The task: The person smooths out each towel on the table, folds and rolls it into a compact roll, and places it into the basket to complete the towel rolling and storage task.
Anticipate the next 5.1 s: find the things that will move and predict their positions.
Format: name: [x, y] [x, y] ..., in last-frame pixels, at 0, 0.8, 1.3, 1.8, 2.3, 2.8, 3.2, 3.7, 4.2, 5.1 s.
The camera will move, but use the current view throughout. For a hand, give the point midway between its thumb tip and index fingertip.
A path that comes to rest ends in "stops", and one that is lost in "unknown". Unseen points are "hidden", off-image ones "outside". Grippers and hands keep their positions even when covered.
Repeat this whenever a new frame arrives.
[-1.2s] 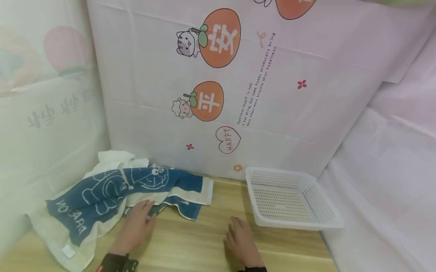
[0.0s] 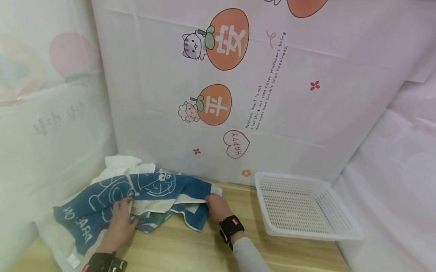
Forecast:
blue and cream Doraemon towel: [129, 195] [145, 198] [164, 198] [173, 162] [165, 217] [166, 218] [168, 223] [168, 228] stops
left hand: [138, 210] [137, 222] [100, 191] [74, 140] [81, 251] [104, 213] [105, 216] [101, 215] [121, 178] [108, 170]
right hand: [211, 203] [245, 174] [259, 179] [291, 156] [248, 268] [235, 240] [241, 243] [232, 254] [221, 268] [242, 211]

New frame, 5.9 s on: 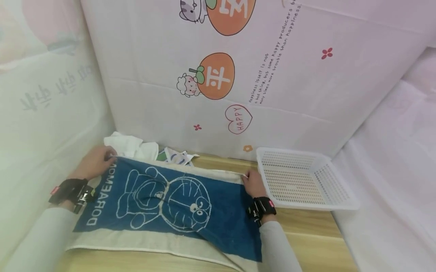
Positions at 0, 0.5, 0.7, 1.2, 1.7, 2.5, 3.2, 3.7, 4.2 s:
left hand: [120, 159] [121, 162] [120, 160] [119, 172] [112, 150] [106, 220] [91, 210] [109, 163] [114, 165]
right hand: [247, 179] [235, 187] [235, 188] [236, 189] [235, 188] [225, 205] [230, 214] stops

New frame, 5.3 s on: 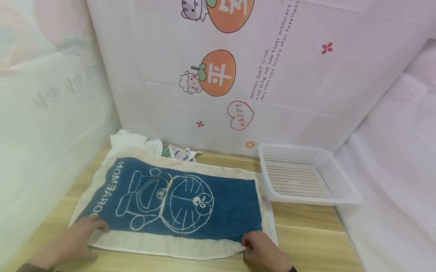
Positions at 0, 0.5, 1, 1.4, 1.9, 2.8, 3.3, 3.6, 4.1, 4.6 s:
blue and cream Doraemon towel: [173, 201] [173, 200] [172, 197] [175, 194] [179, 186] [181, 181] [181, 182] [182, 183] [179, 182] [177, 183]
left hand: [107, 244] [97, 223] [81, 194] [87, 166] [103, 139] [102, 170] [100, 175] [104, 180] [95, 170] [111, 135]
right hand: [249, 253] [249, 233] [264, 219] [264, 195] [261, 173] [248, 189] [252, 191] unknown

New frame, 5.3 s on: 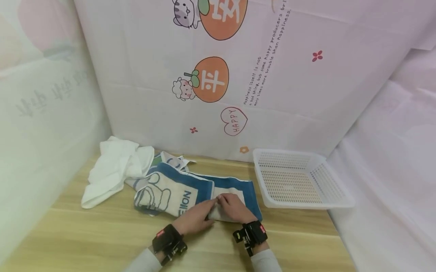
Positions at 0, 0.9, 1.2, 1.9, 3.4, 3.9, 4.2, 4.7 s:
blue and cream Doraemon towel: [193, 196] [192, 196] [196, 191] [203, 194] [212, 198] [214, 211] stops
right hand: [221, 200] [214, 190] [233, 180] [243, 181] [239, 208] [235, 198] [233, 199] [221, 200]

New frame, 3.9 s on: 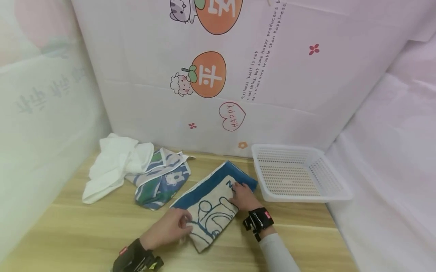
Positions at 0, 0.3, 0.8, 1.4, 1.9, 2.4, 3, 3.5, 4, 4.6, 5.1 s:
blue and cream Doraemon towel: [213, 206] [214, 204] [211, 203] [210, 199] [211, 195] [212, 193] [212, 190] [213, 187] [213, 187] [214, 192] [212, 193]
left hand: [196, 221] [200, 215] [205, 233] [211, 238] [211, 224] [211, 217] [214, 216] [212, 207] [213, 201] [217, 206] [217, 205]
right hand: [234, 193] [232, 194] [220, 195] [220, 207] [225, 234] [226, 219] [225, 219] [224, 211] [223, 204] [220, 203] [222, 208]

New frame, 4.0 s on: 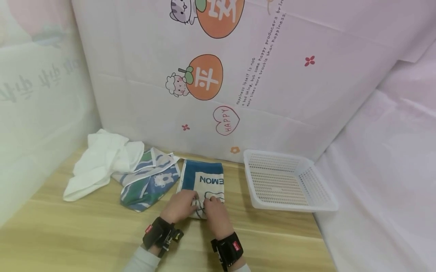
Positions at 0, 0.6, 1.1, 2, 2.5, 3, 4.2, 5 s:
blue and cream Doraemon towel: [202, 190] [203, 195] [201, 196] [201, 203] [203, 206] [197, 206] [203, 203] [202, 208]
left hand: [201, 205] [205, 210] [206, 209] [204, 199] [204, 206] [202, 198] [208, 192] [204, 207]

